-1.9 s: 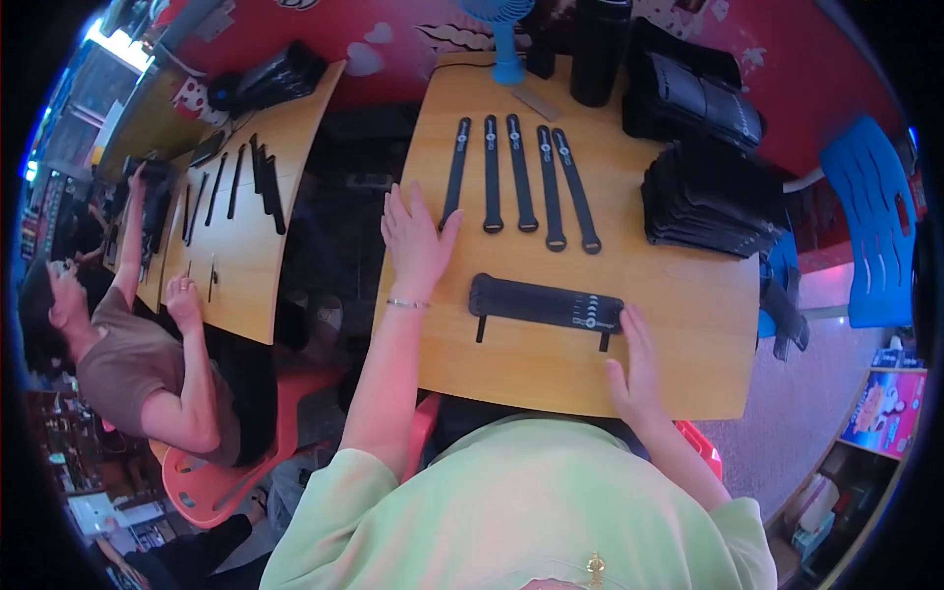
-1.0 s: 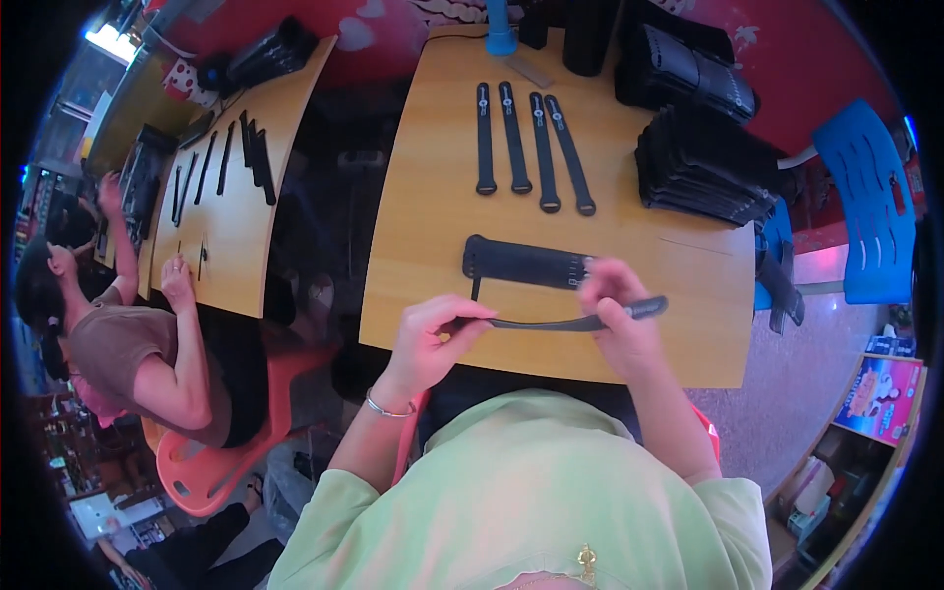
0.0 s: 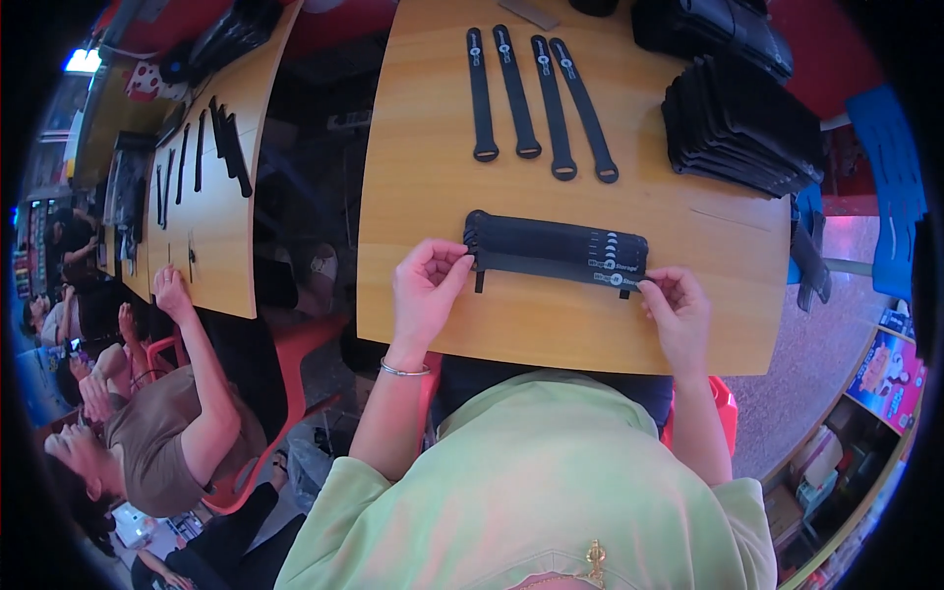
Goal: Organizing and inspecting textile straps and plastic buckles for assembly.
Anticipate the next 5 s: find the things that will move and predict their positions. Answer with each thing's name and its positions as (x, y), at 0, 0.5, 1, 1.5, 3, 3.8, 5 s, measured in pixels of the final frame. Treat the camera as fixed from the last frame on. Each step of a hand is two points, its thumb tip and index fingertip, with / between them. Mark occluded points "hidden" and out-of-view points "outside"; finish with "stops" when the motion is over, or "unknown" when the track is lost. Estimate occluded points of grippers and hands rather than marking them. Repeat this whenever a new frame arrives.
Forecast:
black hook-and-loop strap: (479, 94) (479, 94) (479, 94) (479, 94) (479, 94) (469, 88) (557, 304)
left hand: (472, 254)/(467, 248) (471, 254)/(464, 249) (469, 255)/(463, 250) (467, 253)/(462, 250) (505, 285)/(505, 251) (480, 132)/(429, 102) (484, 301)/(495, 281)
right hand: (647, 281)/(654, 271) (641, 276)/(656, 272) (638, 275)/(655, 276) (636, 275)/(652, 278) (635, 287)/(641, 268) (612, 326)/(630, 279) (643, 299)/(643, 292)

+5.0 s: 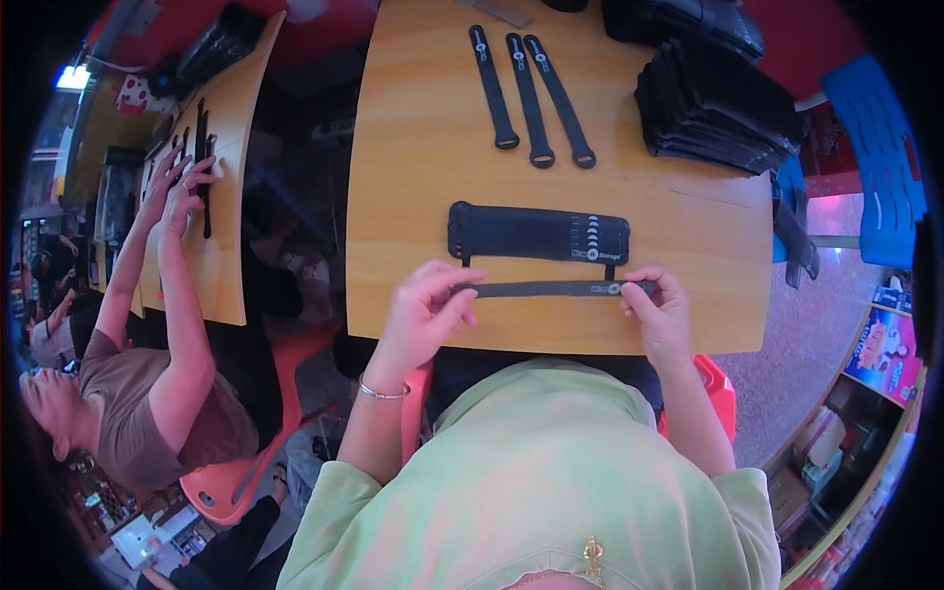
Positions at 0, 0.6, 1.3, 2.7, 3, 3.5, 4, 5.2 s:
black hook-and-loop strap: (543, 289) (536, 259) (533, 257) (538, 257) (533, 256) (533, 256) (533, 256) hidden
black hook-and-loop strap: (491, 87) (491, 87) (491, 87) (491, 87) (484, 87) (342, 150) (568, 272) (539, 266)
left hand: (471, 291)/(480, 270) (458, 249)/(453, 249) (457, 248)/(452, 247) (463, 191)/(437, 176) (491, 116)/(428, 80) (347, 159)/(344, 161) (506, 286)/(513, 274) (458, 260)/(456, 255)
right hand: (629, 281)/(628, 274) (625, 264)/(638, 259) (619, 260)/(635, 256) (625, 257)/(635, 256) (624, 261)/(634, 260) (623, 261)/(632, 261) (617, 276)/(618, 239) (629, 269)/(634, 265)

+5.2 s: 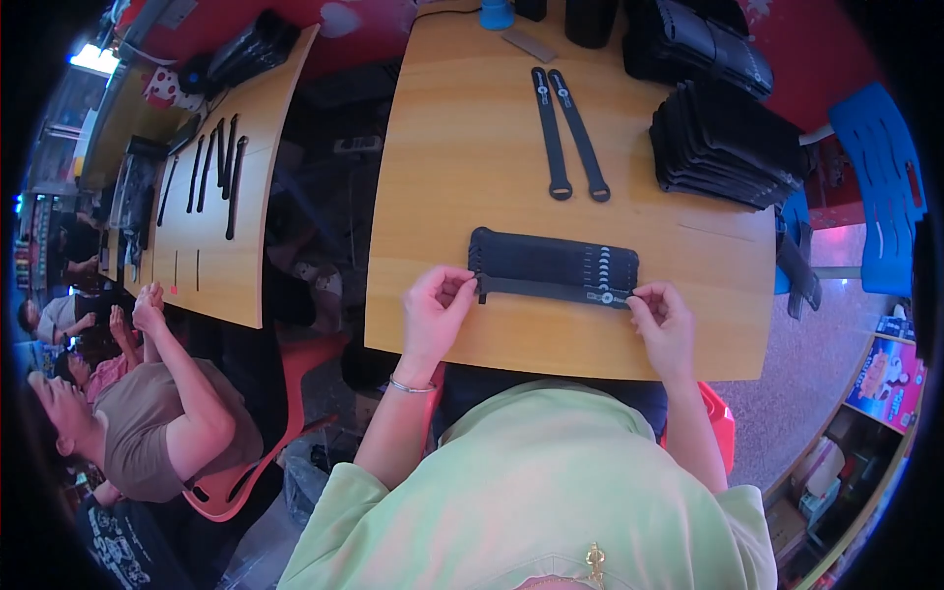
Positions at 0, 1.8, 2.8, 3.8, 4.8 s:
black hook-and-loop strap: (550, 133) (550, 133) (550, 133) (550, 133) (348, 162)

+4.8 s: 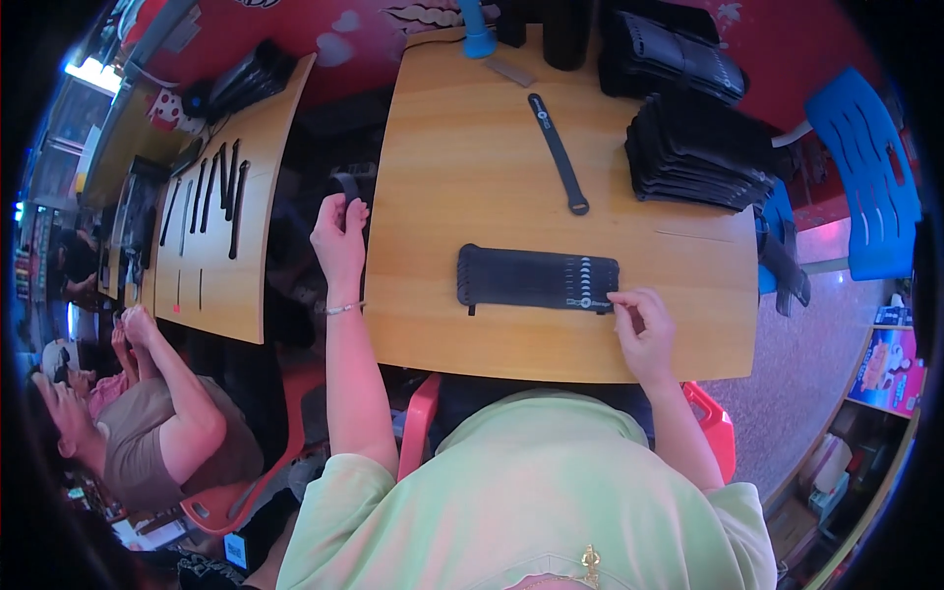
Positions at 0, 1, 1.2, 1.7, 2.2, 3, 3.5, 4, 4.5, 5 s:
black hook-and-loop strap: (347, 186) (542, 312) (538, 309) stops
left hand: (361, 200)/(359, 201) (477, 315)/(480, 304) (469, 304)/(469, 298) stops
right hand: (625, 303)/(622, 294) (624, 319)/(621, 306) (623, 313)/(624, 302) (617, 308)/(628, 304) (616, 307)/(627, 302) (613, 308)/(624, 306) (613, 308)/(624, 306) (614, 308)/(625, 305) (616, 307)/(624, 303) (640, 309)/(640, 300)

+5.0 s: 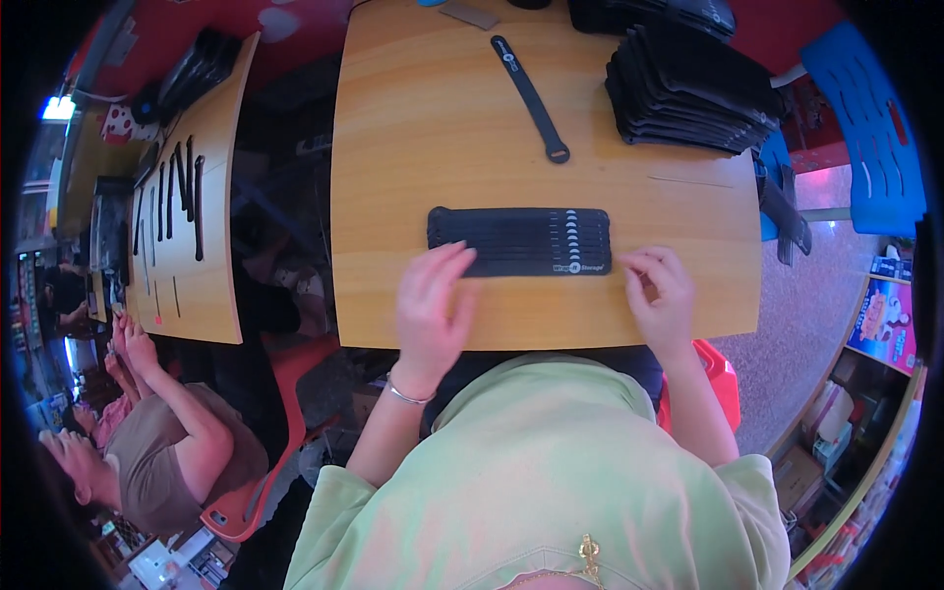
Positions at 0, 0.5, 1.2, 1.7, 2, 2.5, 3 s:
black hook-and-loop strap: (531, 99) (527, 95) (583, 202) (535, 294) (529, 285) (520, 277) (520, 275)
right hand: (634, 265)/(633, 256) (539, 119)/(547, 87) (544, 237)/(538, 220) (630, 284)/(628, 270) (620, 282)/(624, 270) (614, 276)/(623, 270) (610, 277)/(621, 271)

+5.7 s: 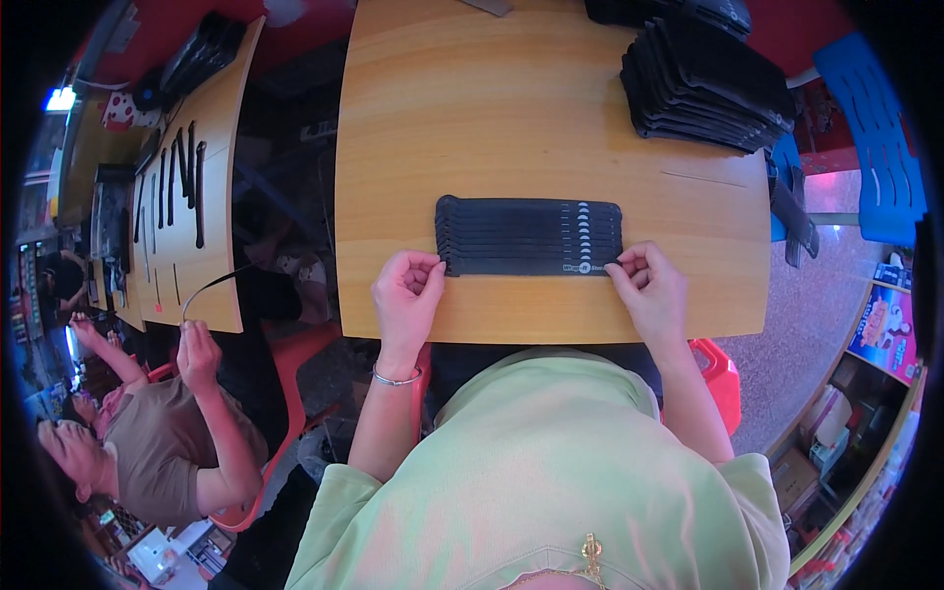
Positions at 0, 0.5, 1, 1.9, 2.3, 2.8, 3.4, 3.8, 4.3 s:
black hook-and-loop strap: (527, 267) (527, 267) (527, 266) (524, 274) (523, 278) (523, 278) (523, 278) (527, 281) (502, 295)
right hand: (615, 265)/(628, 258) (615, 265)/(635, 250) (620, 264)/(636, 245) (535, 272)/(547, 197) (568, 259)/(577, 190) (557, 247)/(564, 183) (614, 211)/(635, 199) (603, 201)/(628, 202) (578, 184)/(595, 155)

